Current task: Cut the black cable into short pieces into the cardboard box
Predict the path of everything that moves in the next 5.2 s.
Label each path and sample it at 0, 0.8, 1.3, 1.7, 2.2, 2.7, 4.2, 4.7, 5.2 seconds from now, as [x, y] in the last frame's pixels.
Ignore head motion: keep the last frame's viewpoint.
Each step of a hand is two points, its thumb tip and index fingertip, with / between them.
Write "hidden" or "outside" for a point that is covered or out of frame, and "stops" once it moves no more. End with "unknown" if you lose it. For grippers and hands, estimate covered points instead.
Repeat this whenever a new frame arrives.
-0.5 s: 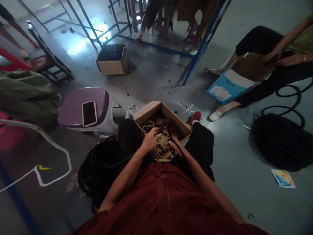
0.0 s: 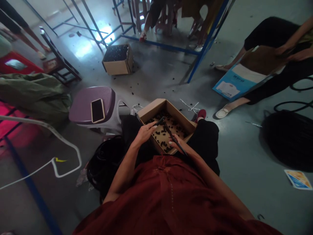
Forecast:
large black-handled scissors: [172, 136] [174, 136] [174, 138] [173, 138] [174, 139] [173, 139] [182, 119] [181, 119] [174, 124]
long black cable: [157, 123] [162, 124] [163, 126] [163, 128] [164, 129] [164, 130] [163, 88] [158, 90] [157, 90]
left hand: [156, 127]/[158, 123] [160, 128]/[163, 125] [160, 130]/[163, 127] [161, 131]/[164, 128] [162, 132]/[165, 130] [162, 132]/[165, 131] [165, 85]/[164, 85] [155, 84]/[158, 85] [154, 84]/[157, 86]
right hand: [169, 142]/[169, 137] [169, 138]/[169, 133] [172, 142]/[169, 137] [173, 143]/[171, 140] [174, 144]/[172, 141] [174, 145]/[172, 143] [174, 119]/[171, 117] [169, 123]/[171, 118] [165, 128]/[166, 124]

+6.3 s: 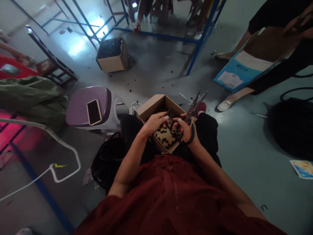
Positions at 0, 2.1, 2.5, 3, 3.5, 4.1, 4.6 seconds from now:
large black-handled scissors: [189, 119] [174, 136] stops
long black cable: [169, 115] hidden [163, 124] [163, 128] stops
right hand: [179, 120]/[182, 116] [169, 139]/[170, 134] [168, 138]/[170, 135] [172, 141]/[171, 138] stops

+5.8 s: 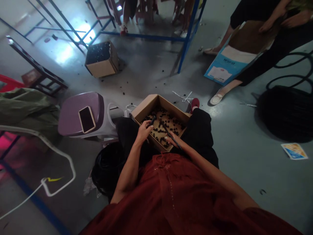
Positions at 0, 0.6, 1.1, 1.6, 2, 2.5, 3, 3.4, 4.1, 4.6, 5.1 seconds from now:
large black-handled scissors: [169, 134] [167, 135] [167, 136] [168, 135] [169, 136] [168, 136] [168, 135] [170, 135] [174, 124] [175, 124] [164, 135]
long black cable: [152, 122] [154, 124] [154, 126] [154, 128] [156, 127] [156, 129] [156, 129] [156, 128] [164, 131] [154, 124] [147, 124]
left hand: [153, 127]/[152, 121] [154, 128]/[155, 124] [155, 130]/[157, 125] [153, 135]/[154, 129] [156, 131]/[156, 127] [155, 132]/[156, 128] [155, 132]/[156, 129] [155, 132]/[156, 129] [162, 135]/[164, 131] [154, 128]/[155, 124] [151, 127]/[150, 123]
right hand: [165, 138]/[165, 135] [161, 139]/[162, 134] [163, 138]/[162, 135] [168, 139]/[165, 135] [168, 139]/[166, 136] [168, 140]/[166, 138] [168, 140]/[167, 138] [169, 138]/[168, 137] [168, 129]/[170, 124] [169, 129]/[170, 126] [163, 143]/[162, 137]

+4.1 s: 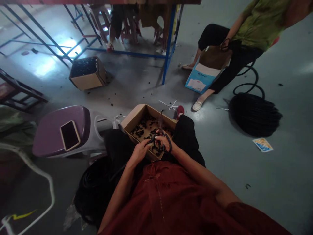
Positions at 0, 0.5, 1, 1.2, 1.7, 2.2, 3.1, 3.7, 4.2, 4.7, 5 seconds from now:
large black-handled scissors: [161, 133] [162, 133] [153, 144] [154, 145] [155, 145] [156, 147] [160, 147] [160, 145] [159, 145] [158, 144] [162, 140]
long black cable: [152, 140] [142, 134] [136, 135] [140, 136] [142, 136] [145, 136] [148, 138] stops
left hand: [150, 144]/[153, 140] [142, 138]/[143, 134] [139, 137]/[138, 134] [142, 139]/[141, 136] [143, 140]/[143, 135] [144, 141]/[145, 136] [148, 141]/[148, 137] [146, 142]/[145, 139] stops
right hand: [156, 137]/[157, 133] [157, 137]/[157, 134] [152, 152]/[152, 146] [151, 151]/[151, 146] [151, 150]/[151, 147] [150, 150]/[151, 146] [159, 150]/[157, 147] [160, 148]/[157, 146] [160, 148]/[157, 146] [160, 149]/[157, 147] [161, 144]/[160, 143]

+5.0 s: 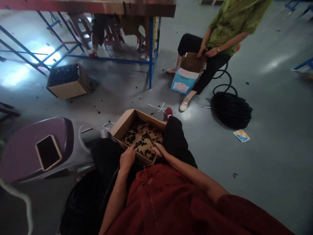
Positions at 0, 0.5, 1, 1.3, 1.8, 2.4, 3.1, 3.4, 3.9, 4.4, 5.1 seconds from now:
large black-handled scissors: [153, 144] [153, 143] [152, 144] [152, 144] [151, 145] [149, 144] [147, 133] [152, 127] [148, 125] [144, 126] [144, 131]
long black cable: [137, 144] [136, 143] [133, 145] [131, 146] [127, 146] [130, 140] [136, 146] [135, 147] [136, 144] [136, 145] [137, 141]
left hand: [137, 149]/[136, 146] [135, 149]/[135, 145] [134, 150]/[133, 145] [131, 152]/[131, 145] [126, 152]/[128, 145] [129, 145]/[129, 142] [137, 150]/[137, 146] [129, 161]/[130, 156] [133, 153]/[135, 148] [130, 156]/[133, 153] [135, 144]/[138, 142]
right hand: [152, 149]/[151, 148] [150, 146]/[151, 147] [150, 145]/[152, 148] [149, 146]/[151, 148] [148, 147]/[151, 149] [147, 148]/[148, 147] [141, 140]/[144, 135] [146, 133]/[148, 127] [142, 132]/[144, 125] [141, 135]/[141, 126] [139, 140]/[140, 132]

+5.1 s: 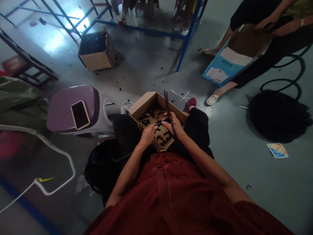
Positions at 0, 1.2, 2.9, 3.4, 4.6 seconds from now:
large black-handled scissors: [169, 115] [168, 118] [167, 127] [165, 119] [165, 123]
right hand: [163, 123]/[164, 115] [162, 124]/[164, 118] [161, 130]/[162, 127] [159, 128]/[160, 120] [159, 127]/[161, 120]

